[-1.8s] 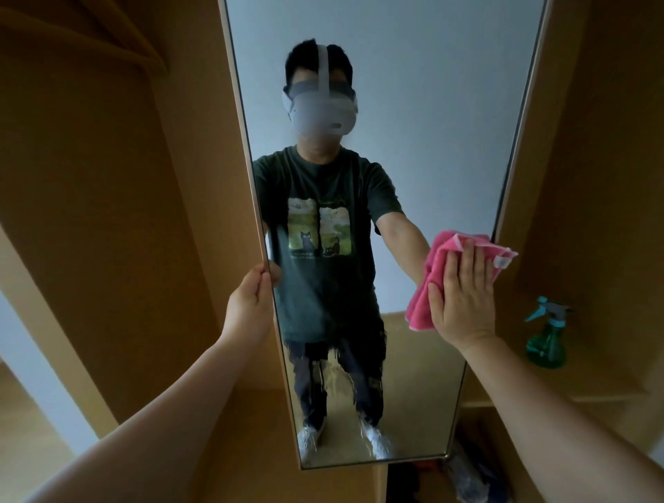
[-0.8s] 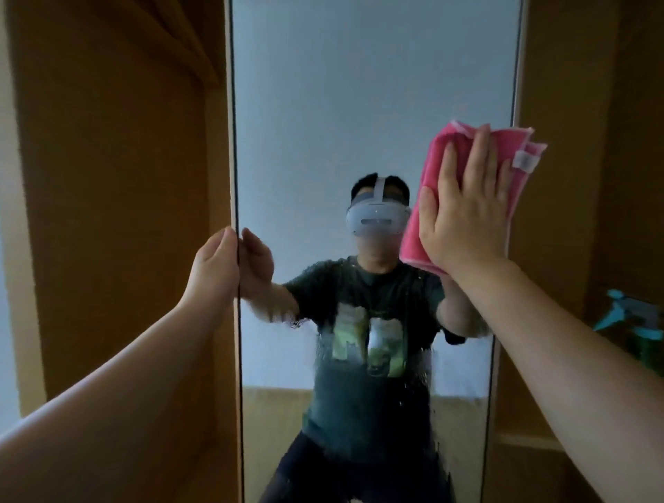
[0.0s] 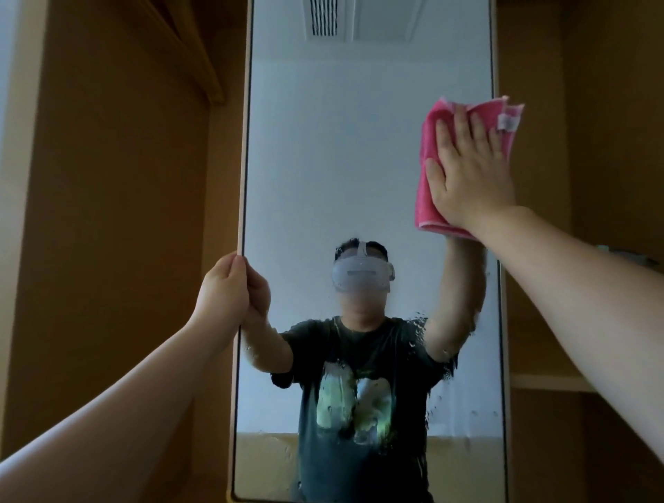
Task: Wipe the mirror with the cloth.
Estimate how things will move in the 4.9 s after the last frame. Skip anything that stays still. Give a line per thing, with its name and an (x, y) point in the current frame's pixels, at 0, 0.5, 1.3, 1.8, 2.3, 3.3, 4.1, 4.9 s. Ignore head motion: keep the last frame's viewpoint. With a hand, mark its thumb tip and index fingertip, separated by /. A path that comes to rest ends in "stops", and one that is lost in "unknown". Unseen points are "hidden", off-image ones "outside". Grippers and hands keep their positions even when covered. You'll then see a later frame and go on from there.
pink cleaning cloth: (465, 166) (468, 250) (442, 218) (429, 151) (417, 209) (391, 276) (380, 176) (334, 305)
left hand: (239, 254)/(252, 266) (237, 252)/(254, 264) (239, 255)/(247, 259) (239, 254)/(248, 270) (238, 253)/(247, 266) (230, 254)/(246, 273) (231, 257)/(230, 243) (235, 259)/(240, 252)
right hand: (429, 154)/(444, 115) (433, 239)/(447, 200) (408, 205)/(415, 169) (396, 135)/(404, 100) (382, 199)/(388, 162) (362, 272)/(357, 232) (346, 171)/(350, 134) (305, 309)/(295, 263)

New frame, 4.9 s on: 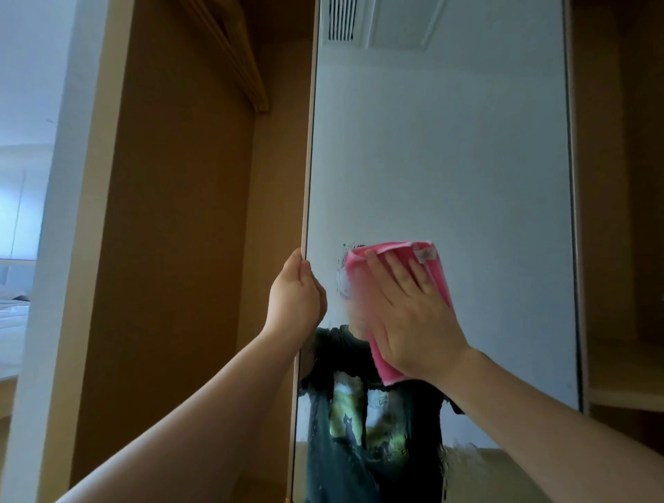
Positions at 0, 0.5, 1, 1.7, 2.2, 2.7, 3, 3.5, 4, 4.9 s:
pink cleaning cloth: (399, 306) (383, 250) (380, 177) (351, 285) (350, 289) (351, 290) (342, 328) (336, 411) (375, 361) (427, 367)
left hand: (300, 258)/(301, 252) (300, 261)/(294, 249) (301, 257)/(294, 244) (304, 261)/(324, 256) (291, 352)/(305, 372) (292, 397)/(308, 406) (291, 404)/(309, 408) (288, 410)/(308, 403) (290, 402)/(303, 412) (294, 394)/(307, 414)
right hand: (369, 309)/(360, 263) (351, 243)/(346, 208) (342, 169)/(346, 134) (314, 290)/(313, 243) (319, 289)/(315, 250) (313, 290)/(313, 247) (302, 325)/(308, 278) (298, 416)/(303, 362) (342, 361)/(342, 311) (389, 362)/(400, 314)

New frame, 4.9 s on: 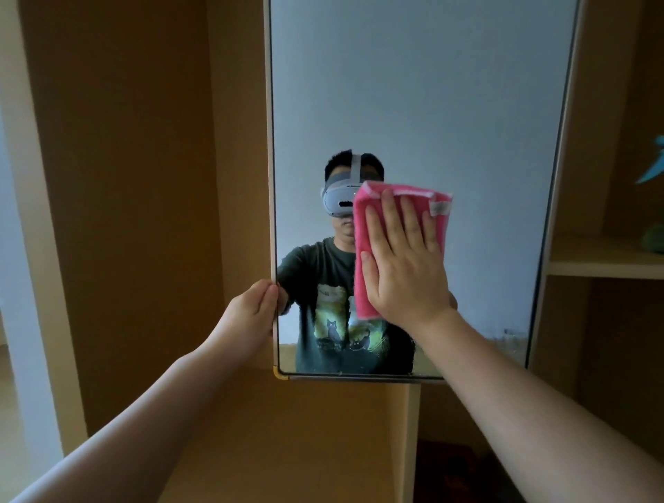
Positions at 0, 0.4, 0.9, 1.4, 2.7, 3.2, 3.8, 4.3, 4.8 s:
pink cleaning cloth: (400, 249) (404, 303) (443, 243) (487, 191) (501, 330) (468, 338) (400, 349) (331, 349) (315, 358)
right hand: (364, 246)/(375, 200) (372, 304)/(375, 258) (409, 240)/(412, 191) (453, 184)/(466, 135) (468, 323)/(485, 282) (431, 335)/(450, 293) (362, 356)/(379, 309) (299, 366)/(303, 321) (293, 377)/(279, 335)

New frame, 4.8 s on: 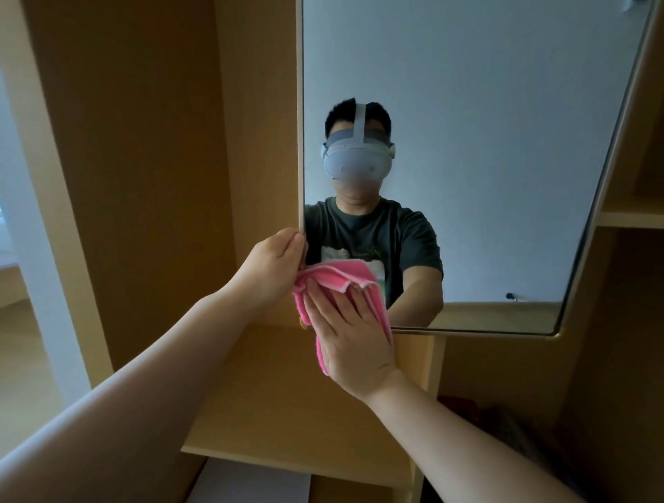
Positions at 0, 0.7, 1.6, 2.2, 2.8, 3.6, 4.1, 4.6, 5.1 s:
pink cleaning cloth: (342, 308) (333, 337) outside outside hidden outside outside outside outside
left hand: (298, 230)/(306, 256) (281, 205)/(293, 199) outside outside outside outside outside unknown
right hand: (320, 327)/(306, 285) (315, 290)/(306, 293) outside outside unknown

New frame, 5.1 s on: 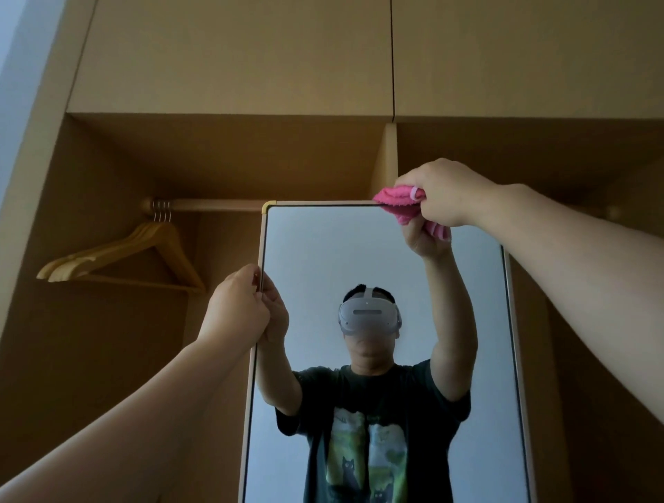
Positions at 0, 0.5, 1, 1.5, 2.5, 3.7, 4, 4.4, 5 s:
pink cleaning cloth: (409, 201) (459, 201) (490, 202) (506, 216) (522, 298) (532, 379) (535, 404) (542, 436) (550, 489)
right hand: (424, 205)/(408, 213) (478, 204)/(461, 210) (504, 215)/(486, 205) (505, 229)/(498, 209) (511, 309)/(505, 272) (518, 391)/(511, 348) (520, 418)/(512, 369) (524, 449)/(513, 389) (525, 499)/(519, 428)

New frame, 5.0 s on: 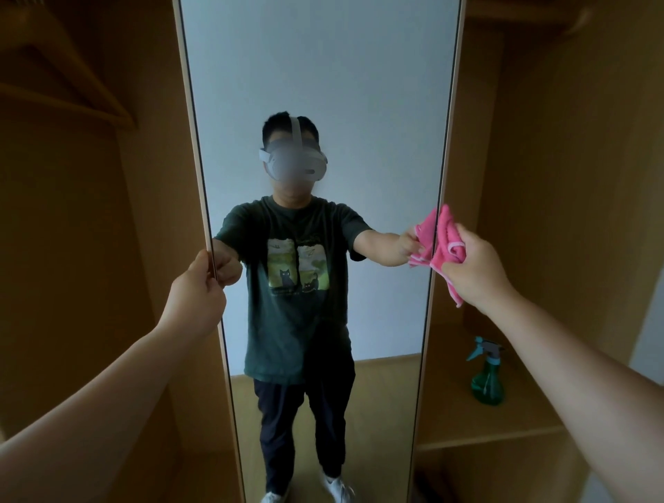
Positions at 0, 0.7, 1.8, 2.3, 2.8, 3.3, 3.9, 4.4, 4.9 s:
pink cleaning cloth: (449, 249) (444, 288) (436, 353) (435, 378) (433, 406) (431, 424) (428, 458) (426, 484) outside
left hand: (210, 276)/(219, 256) (212, 328)/(233, 297) (219, 391)/(233, 347) (225, 410)/(231, 375) (227, 451)/(234, 411) (235, 468)/(239, 422) (241, 490)/(242, 444) outside/(238, 460) outside/(238, 469)
right hand: (431, 257)/(437, 213) (427, 292)/(432, 257) (429, 360)/(425, 332) (429, 387)/(422, 353) (427, 418)/(417, 392) (427, 435)/(418, 402) (427, 472)/(416, 441) (423, 495)/(413, 462) outside/(410, 489)

